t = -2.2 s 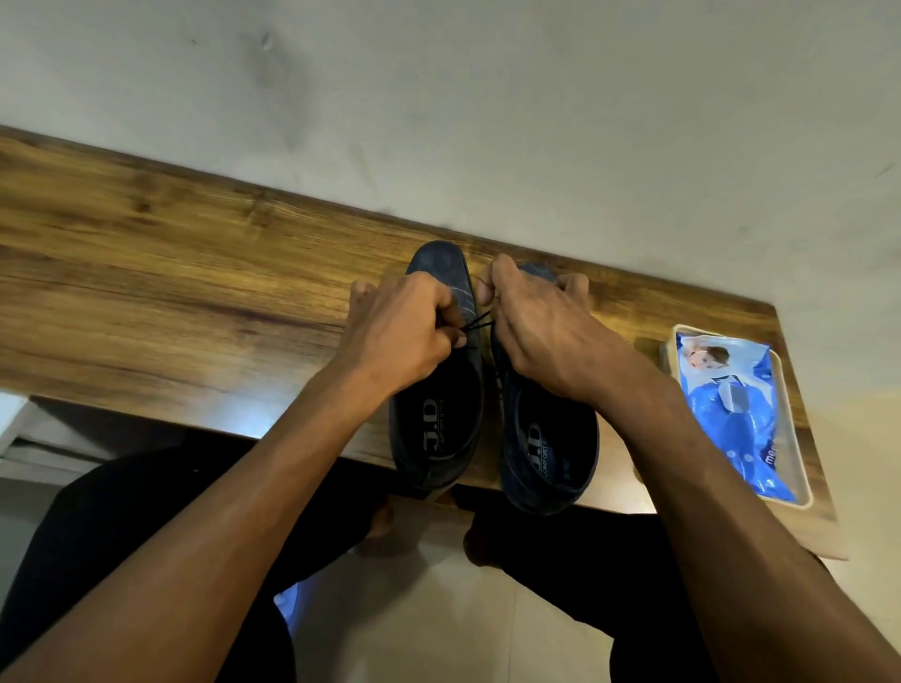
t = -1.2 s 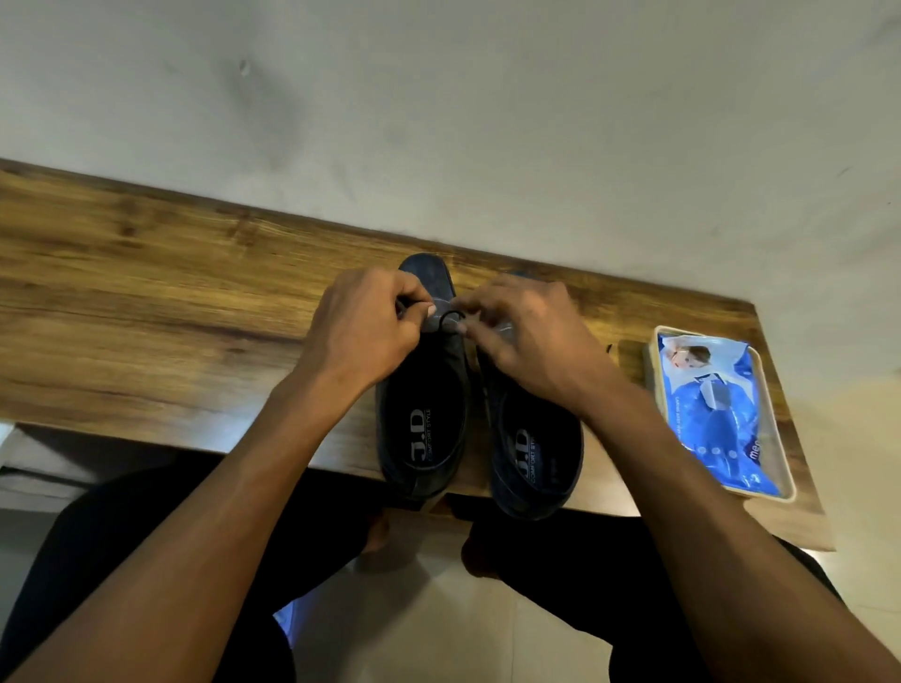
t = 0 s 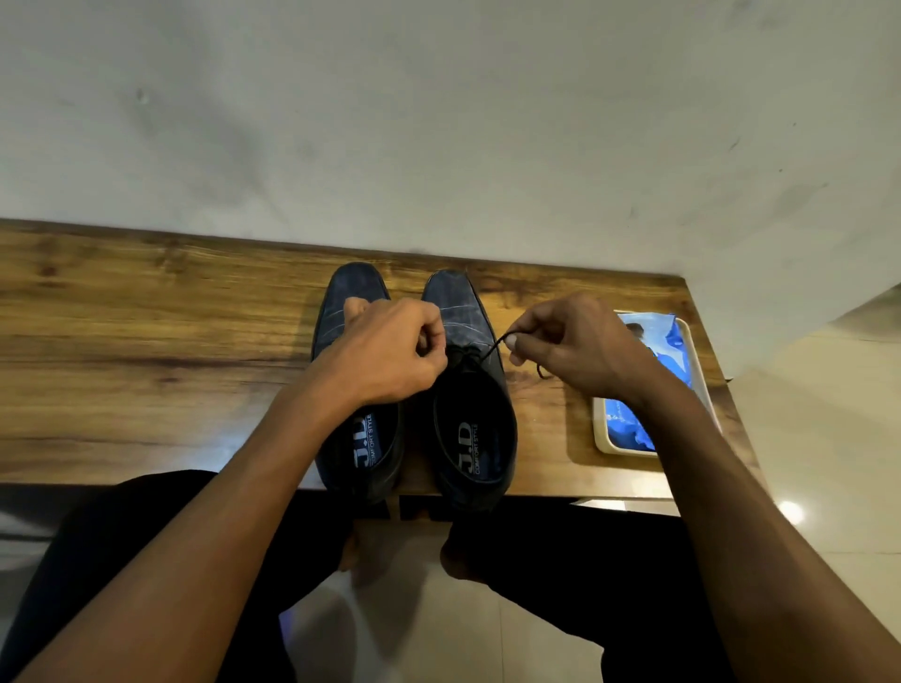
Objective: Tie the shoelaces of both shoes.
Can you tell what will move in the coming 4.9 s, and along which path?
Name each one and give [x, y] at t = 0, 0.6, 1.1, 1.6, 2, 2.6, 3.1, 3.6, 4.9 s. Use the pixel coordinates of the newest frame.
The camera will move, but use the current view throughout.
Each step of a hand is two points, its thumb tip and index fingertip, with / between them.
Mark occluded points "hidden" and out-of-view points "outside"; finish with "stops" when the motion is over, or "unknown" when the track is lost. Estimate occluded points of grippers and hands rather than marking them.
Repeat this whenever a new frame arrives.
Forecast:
left hand: [445, 343]/[444, 350] [464, 291]/[449, 292] [455, 326]/[426, 344] [447, 324]/[425, 347] [435, 314]/[432, 330] [488, 292]/[483, 264] [468, 333]/[464, 319] [463, 333]/[462, 341] [463, 335]/[455, 346]
right hand: [515, 339]/[512, 349] [529, 290]/[535, 300] [472, 337]/[502, 377] [478, 339]/[491, 364] [480, 321]/[474, 335] [472, 327]/[460, 340] [472, 320]/[463, 337] [468, 328]/[459, 330] [527, 281]/[539, 304]

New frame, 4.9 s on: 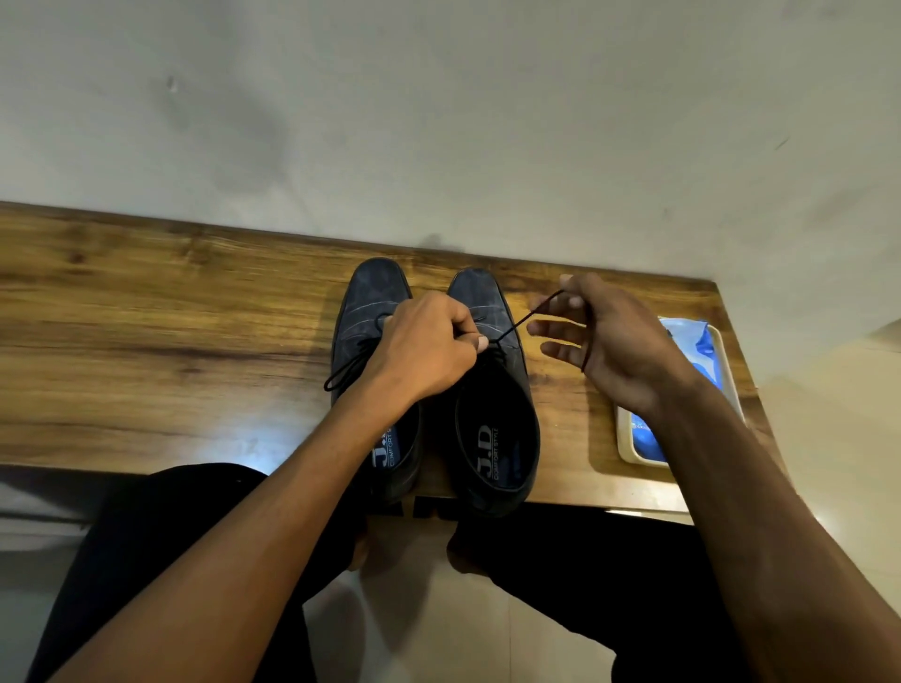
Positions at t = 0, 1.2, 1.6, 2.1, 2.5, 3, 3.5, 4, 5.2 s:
left hand: [488, 337]/[479, 348] [480, 319]/[442, 355] [477, 329]/[448, 353] [453, 316]/[457, 348] [453, 310]/[464, 328] [450, 299]/[454, 309] [487, 315]/[500, 315] [482, 333]/[485, 339] [480, 336]/[483, 344]
right hand: [557, 284]/[570, 308] [544, 309]/[569, 360] [512, 352]/[530, 391] [528, 323]/[522, 333] [527, 305]/[531, 303] [492, 330]/[492, 321] [492, 328]/[487, 334] [491, 324]/[499, 318] [500, 349]/[506, 357]

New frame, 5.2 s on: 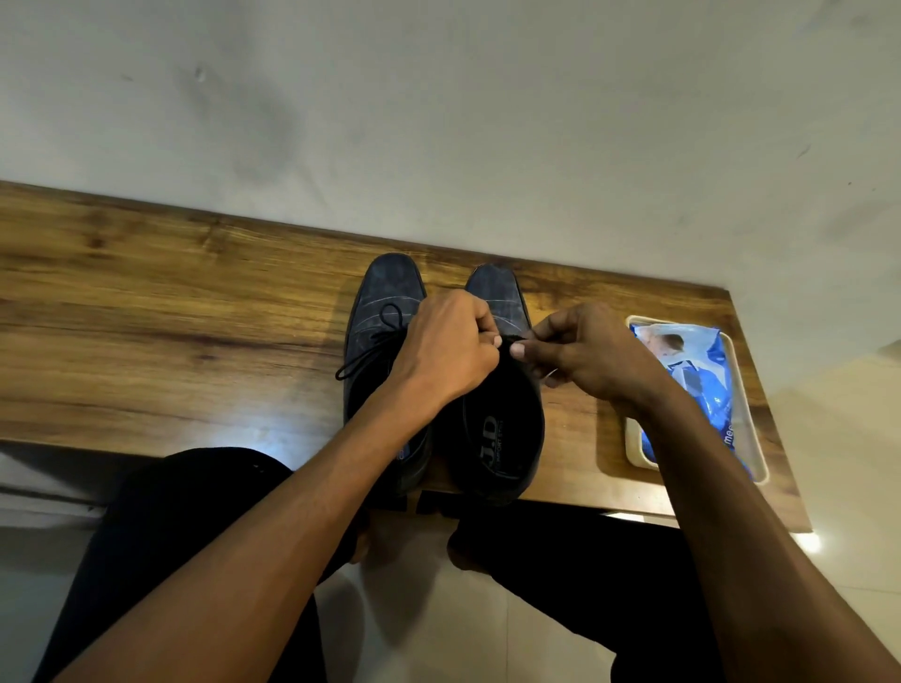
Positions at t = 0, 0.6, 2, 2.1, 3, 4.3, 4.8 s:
left hand: [493, 333]/[496, 341] [485, 338]/[489, 347] [440, 319]/[445, 329] [441, 317]/[446, 328] [525, 344]/[522, 332] [471, 347]/[473, 355] [480, 335]/[486, 346]
right hand: [512, 347]/[518, 356] [543, 363]/[542, 368] [567, 398]/[572, 404] [565, 402]/[570, 409] [527, 307]/[535, 332] [531, 316]/[510, 325] [540, 343]/[543, 352]

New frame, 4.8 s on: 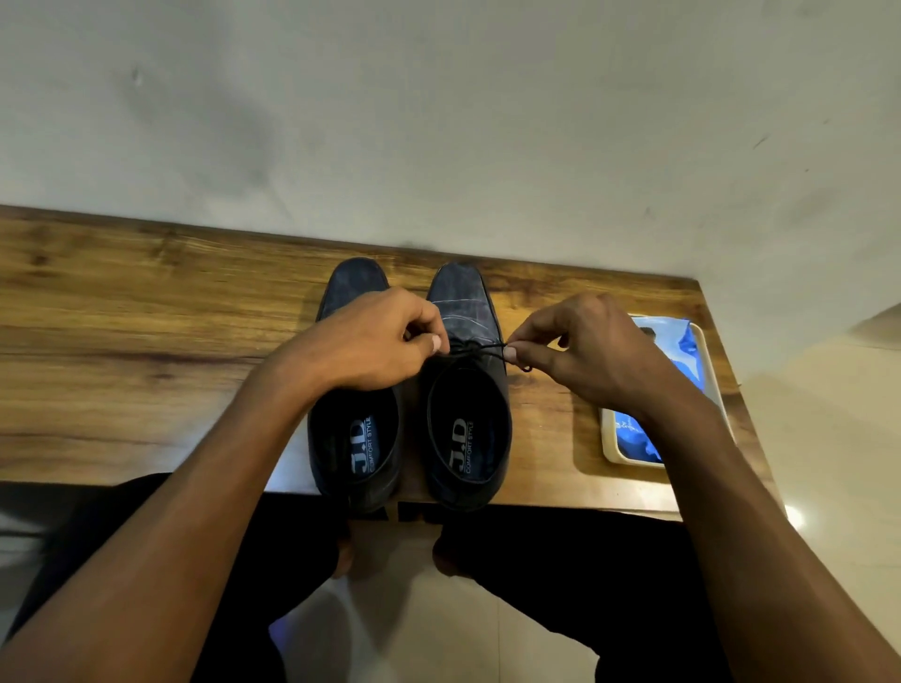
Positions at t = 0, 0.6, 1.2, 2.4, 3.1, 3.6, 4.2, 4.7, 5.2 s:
left hand: [445, 340]/[452, 351] [460, 339]/[457, 358] [480, 336]/[484, 356] [452, 337]/[453, 347] [463, 332]/[464, 347] [463, 328]/[468, 333] [428, 330]/[433, 339] [489, 339]/[477, 338] [376, 319]/[376, 273]
right hand: [508, 345]/[511, 354] [504, 362]/[499, 361] [492, 334]/[488, 347] [466, 339]/[456, 331] [470, 326]/[462, 324] [474, 330]/[476, 342] [505, 369]/[514, 374] [509, 339]/[515, 347] [467, 395]/[506, 365]

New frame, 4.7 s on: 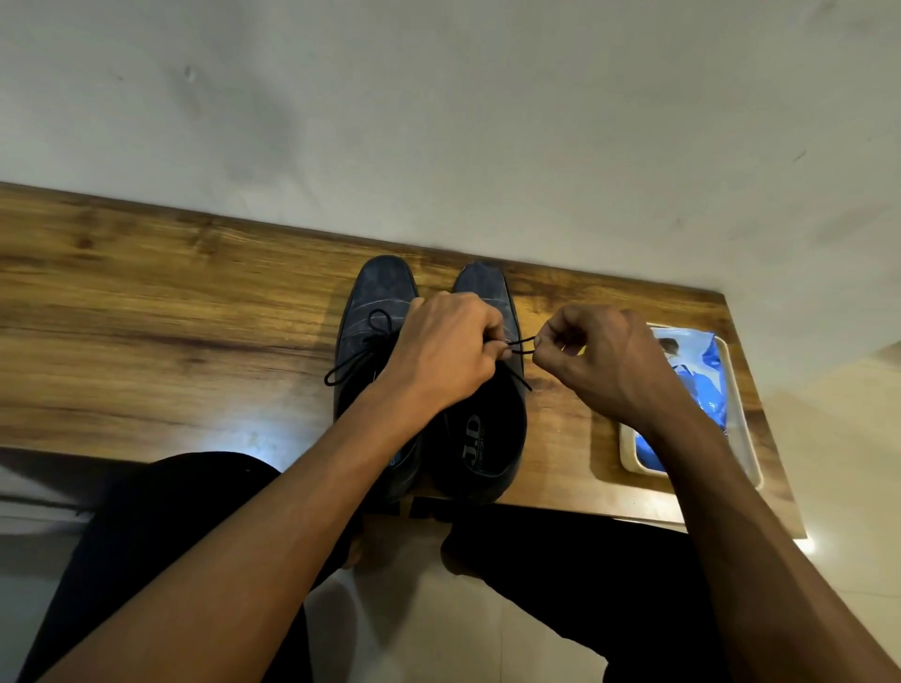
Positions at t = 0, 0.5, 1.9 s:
dark suede lace-up shoe: [377, 377] [382, 384] [409, 351]
dark suede lace-up shoe: [481, 383] [481, 384] [487, 366]
left hand: [515, 342]/[502, 340] [406, 317]/[408, 272] [375, 350]/[363, 361]
right hand: [535, 342]/[541, 351] [493, 395]/[529, 368] [512, 384]/[522, 360]

